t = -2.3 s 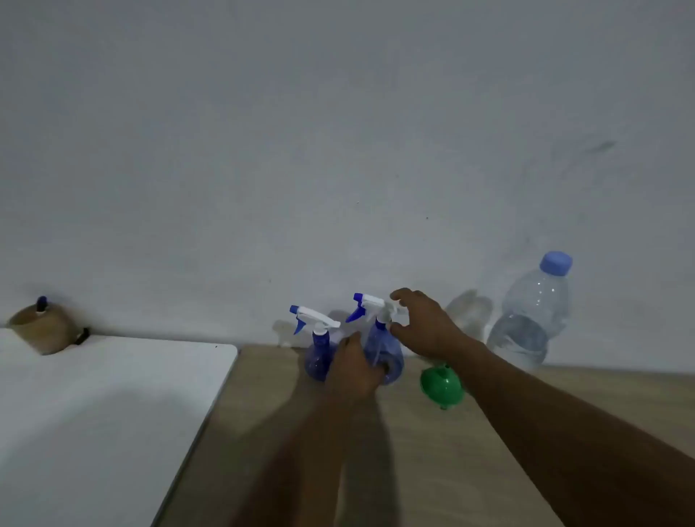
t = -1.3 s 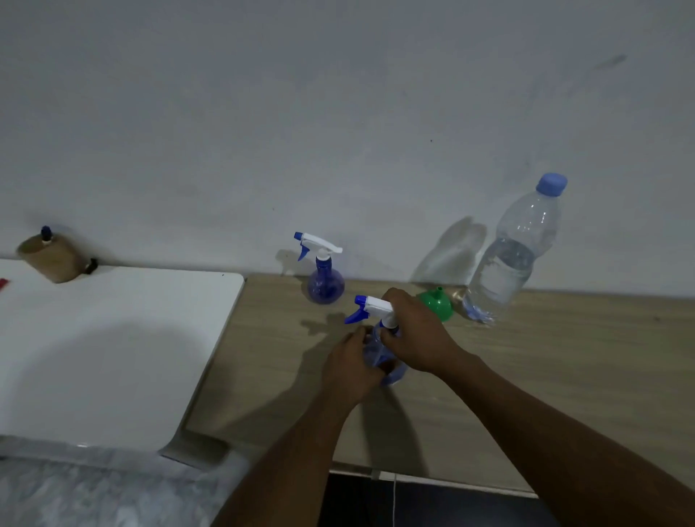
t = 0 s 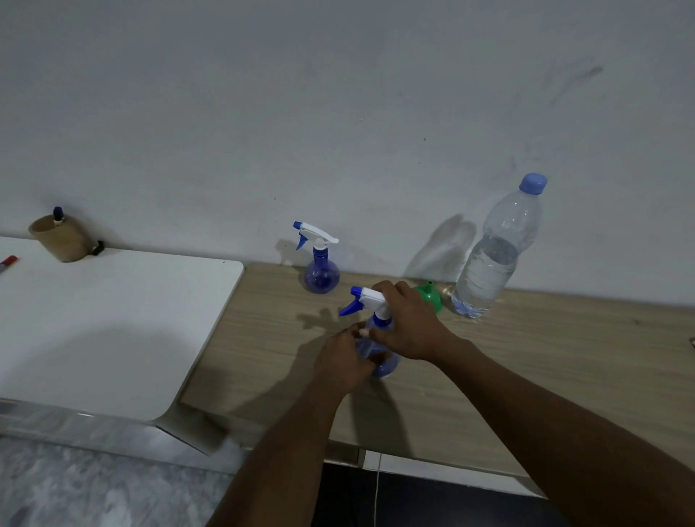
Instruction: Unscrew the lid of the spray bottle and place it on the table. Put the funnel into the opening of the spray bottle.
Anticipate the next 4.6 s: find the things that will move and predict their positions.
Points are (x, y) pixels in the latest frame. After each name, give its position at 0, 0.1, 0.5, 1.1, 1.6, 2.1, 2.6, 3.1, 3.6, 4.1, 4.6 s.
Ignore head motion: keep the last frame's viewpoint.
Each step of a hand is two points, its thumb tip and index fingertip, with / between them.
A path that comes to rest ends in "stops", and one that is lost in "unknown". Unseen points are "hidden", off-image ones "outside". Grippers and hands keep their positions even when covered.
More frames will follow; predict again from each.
white and blue spray nozzle with tube: (368, 301) (369, 303) (370, 301) (374, 295) (371, 293) (372, 295) (385, 249) (435, 279) (409, 372) (415, 379) (415, 379)
green plastic funnel: (429, 297) (429, 297) (429, 297) (429, 297) (429, 297) (429, 297) (429, 297) (429, 297) (429, 297) (412, 298) (428, 340)
right hand: (367, 329)/(373, 295) (373, 322)/(378, 298) (374, 323)/(373, 296) (374, 319)/(389, 295) (375, 325)/(372, 292) (373, 324)/(374, 294) (390, 281)/(393, 255) (449, 304)/(450, 280) (418, 393)/(421, 371) (416, 305)/(418, 275) (419, 330)/(423, 310)

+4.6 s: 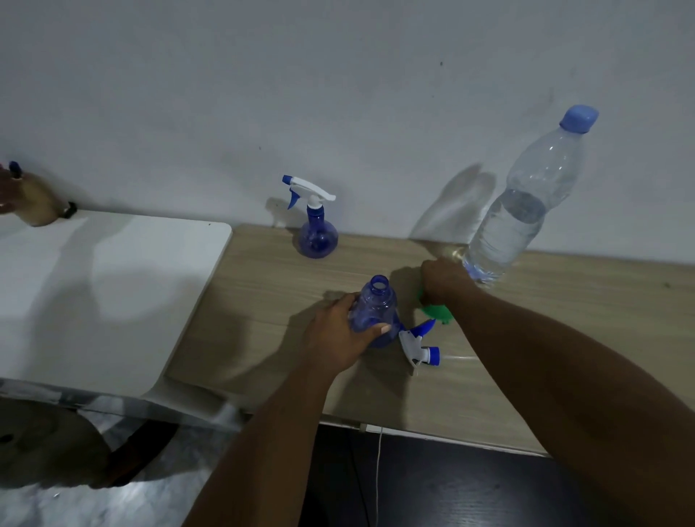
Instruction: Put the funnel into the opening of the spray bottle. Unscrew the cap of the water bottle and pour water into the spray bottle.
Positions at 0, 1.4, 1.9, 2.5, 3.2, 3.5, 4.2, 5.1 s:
green plastic funnel: (435, 308) (382, 271) stops
large clear water bottle: (525, 203) (525, 203) (525, 203) (553, 204) (585, 262) (598, 314) (570, 315) (583, 313)
light blue bottle cap: (579, 118) (579, 118) (579, 118) (582, 116) (630, 156) (635, 207) (648, 218) outside
left hand: (390, 326)/(365, 302) (378, 326)/(364, 302) (390, 335)/(343, 308) (551, 277)/(513, 244) (608, 255)/(529, 210) (620, 313)/(538, 252) (608, 322)/(536, 258) (622, 323)/(545, 261)
right hand: (426, 297)/(431, 275) (371, 300)/(404, 252) (423, 298)/(465, 234) (559, 123)/(575, 98) (600, 152)/(615, 150) (603, 203)/(629, 201) (605, 223)/(650, 206) (683, 192)/(687, 157)

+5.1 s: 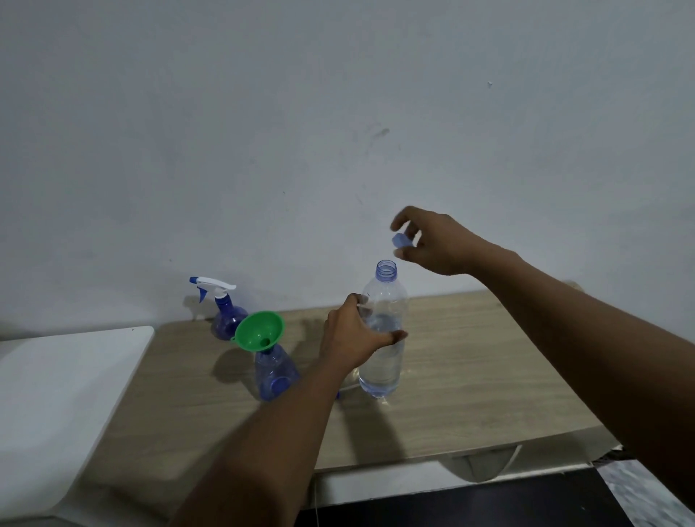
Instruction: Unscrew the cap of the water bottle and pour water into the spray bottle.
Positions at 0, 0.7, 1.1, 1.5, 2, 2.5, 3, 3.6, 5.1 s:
large clear water bottle: (382, 331) (399, 326) (394, 326) (390, 327) (383, 331) (364, 301) (346, 321) (350, 323) (353, 321)
light blue bottle cap: (402, 240) (449, 387) (442, 392) stops
left hand: (407, 333)/(368, 303) (421, 324)/(379, 298) (418, 325)/(372, 298) (416, 326)/(375, 299) (316, 362)/(303, 383) (285, 379)/(263, 356) (283, 377)/(273, 359) (285, 372)/(273, 355) (286, 370)/(274, 355)
right hand: (395, 250)/(394, 232) (448, 386)/(449, 381) (441, 391)/(440, 384) (377, 365)/(377, 316) (362, 344)/(377, 318) (344, 317)/(361, 284) (332, 342)/(336, 306) (344, 343)/(340, 303) (354, 337)/(346, 300)

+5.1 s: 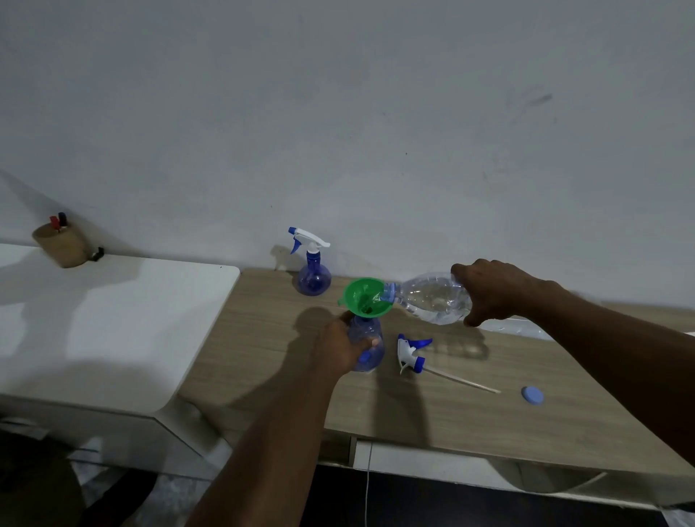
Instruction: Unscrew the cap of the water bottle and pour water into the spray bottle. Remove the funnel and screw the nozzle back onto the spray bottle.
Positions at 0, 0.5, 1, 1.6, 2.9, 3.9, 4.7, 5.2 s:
green plastic funnel: (367, 298) (367, 298) (367, 298) (367, 298) (361, 300) (394, 322) (415, 399) (410, 392)
left hand: (378, 339)/(365, 320) (378, 339)/(366, 323) (381, 343)/(364, 322) (379, 342)/(365, 321) (373, 346)/(348, 330) (381, 353)/(374, 324) (379, 351)/(367, 325) (378, 352)/(366, 325)
right hand: (466, 321)/(459, 281) (464, 324)/(461, 285) (446, 316)/(463, 282) (440, 308)/(470, 285) (351, 324)/(361, 276) (392, 327)/(404, 306) (412, 415)/(432, 395) (419, 389)/(431, 369)

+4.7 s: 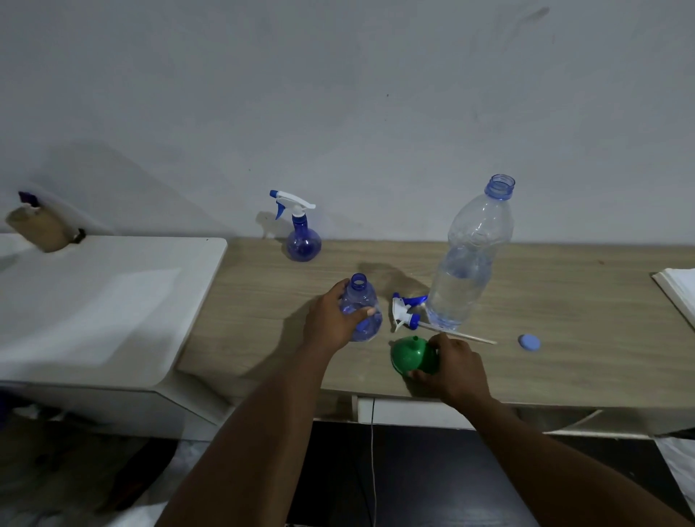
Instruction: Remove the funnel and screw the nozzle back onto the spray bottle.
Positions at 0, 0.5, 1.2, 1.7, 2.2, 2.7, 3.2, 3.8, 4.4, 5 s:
white and blue spray nozzle with tube: (403, 312) (403, 312) (396, 311) (386, 257) (392, 171) (370, 184) (364, 208) (355, 261) (341, 253) (333, 264)
right hand: (409, 371)/(428, 350) (414, 345)/(426, 325) (399, 326)/(399, 308) (386, 275)/(390, 251) (388, 192)/(404, 156) (366, 205)/(382, 166) (362, 232)/(376, 191) (354, 283)/(347, 233) (355, 290)/(340, 274) (354, 283)/(323, 246)

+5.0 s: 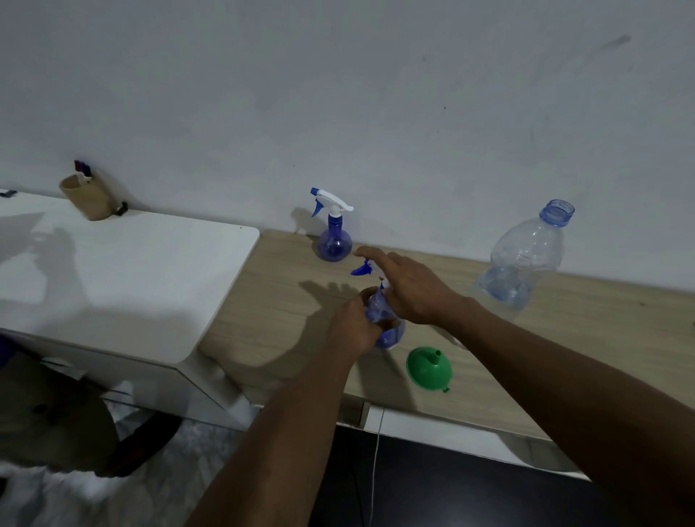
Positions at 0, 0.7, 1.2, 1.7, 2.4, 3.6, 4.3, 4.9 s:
translucent blue spray bottle body: (384, 319) (385, 321) (386, 321) (386, 322) (388, 322) (369, 351) (379, 398) (382, 407)
white and blue spray nozzle with tube: (369, 268) (375, 267) (375, 269) (379, 263) (380, 264) (404, 280) (416, 317) (419, 323)
left hand: (401, 326)/(383, 295) (396, 324)/(381, 297) (401, 325)/(385, 298) (399, 324)/(382, 301) (396, 323)/(382, 300) (380, 353)/(378, 328) (386, 391)/(377, 372) (390, 396)/(381, 380)
right hand: (387, 291)/(361, 250) (375, 293)/(369, 238) (380, 292)/(370, 242) (376, 287)/(373, 254) (377, 295)/(375, 256) (388, 295)/(396, 286) (412, 306)/(409, 301) (413, 311)/(405, 319)

